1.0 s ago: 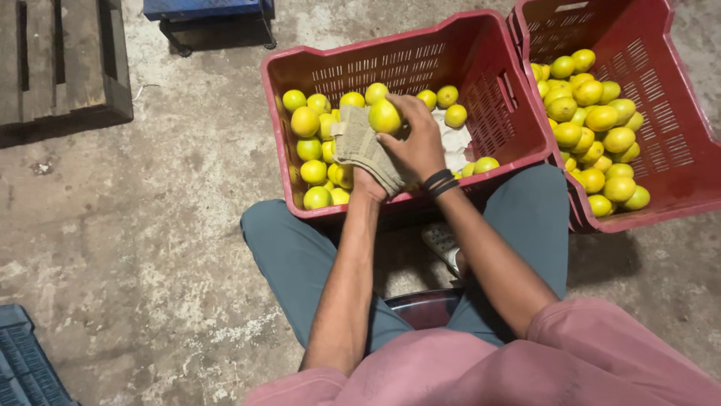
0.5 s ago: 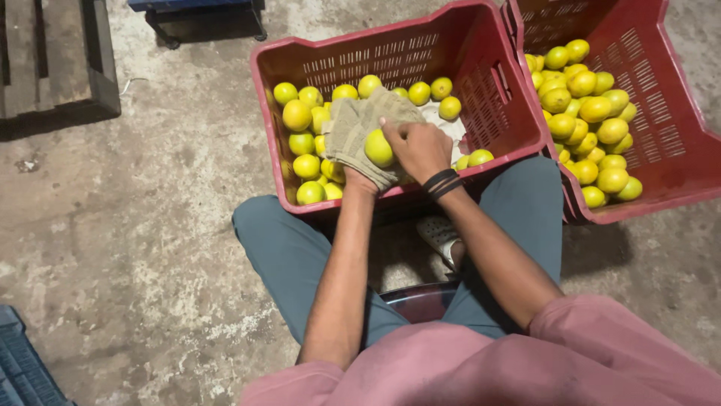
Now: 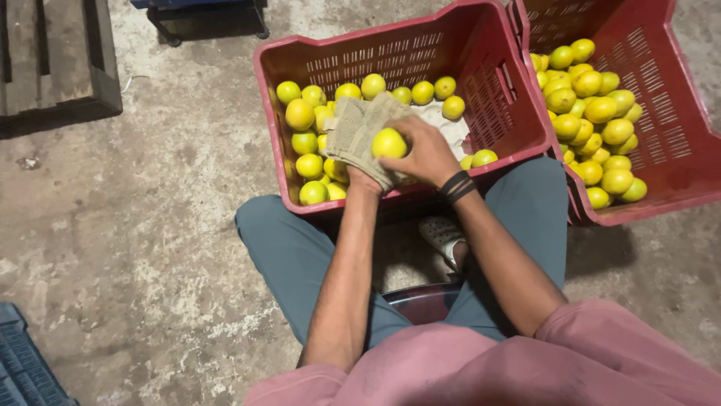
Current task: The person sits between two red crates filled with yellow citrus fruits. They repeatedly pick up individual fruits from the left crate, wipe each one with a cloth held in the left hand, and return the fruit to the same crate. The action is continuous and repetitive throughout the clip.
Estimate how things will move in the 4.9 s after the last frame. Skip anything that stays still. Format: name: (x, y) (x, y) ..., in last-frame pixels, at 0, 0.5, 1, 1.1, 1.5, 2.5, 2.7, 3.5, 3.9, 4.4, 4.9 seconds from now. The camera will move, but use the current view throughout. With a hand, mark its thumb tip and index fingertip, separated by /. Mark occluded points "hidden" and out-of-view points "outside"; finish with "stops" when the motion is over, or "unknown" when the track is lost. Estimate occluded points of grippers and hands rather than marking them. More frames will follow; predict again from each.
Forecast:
beige cloth: (360, 133) (379, 139) (367, 136) (361, 138) (356, 139) (363, 138) (357, 139) (355, 141) (357, 135) stops
yellow-green citrus fruit: (389, 144) (528, 97) (554, 40) stops
yellow citrus fruit: hidden hidden hidden hidden hidden (434, 85) (388, 125) (381, 132) (380, 145) (378, 144) (379, 127)
left hand: (353, 127)/(378, 109) (349, 128)/(377, 109) (343, 131)/(368, 111) (336, 135)/(360, 113) (333, 138)/(354, 114) (338, 136)/(361, 112) (348, 127)/(372, 109) stops
right hand: (381, 161)/(388, 127) (541, 103)/(505, 96) (409, 118)/(409, 98) (405, 118)/(403, 101) (410, 159)/(406, 139) (423, 103)/(435, 67) (390, 144)/(387, 105) (382, 148)/(383, 115) (380, 145)/(391, 139) (376, 151)/(385, 137) (372, 137)/(379, 108)

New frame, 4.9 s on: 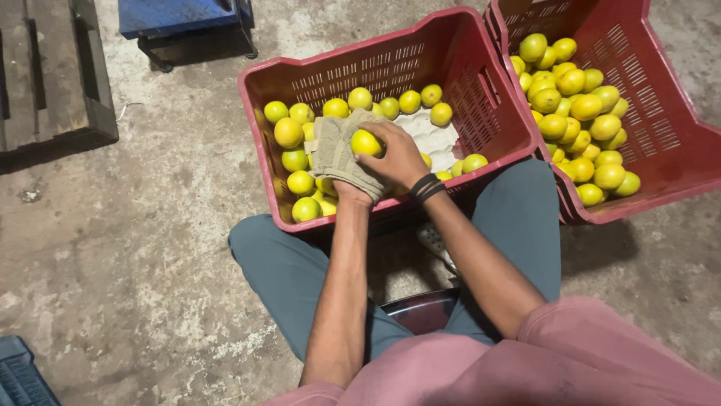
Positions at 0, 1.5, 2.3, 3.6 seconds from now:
yellow citrus fruit: (366, 143) (370, 139) (373, 135) (375, 155)
right hand: (359, 153)/(364, 125) (364, 156)/(372, 123) (366, 151)/(375, 117) (370, 165)/(378, 135)

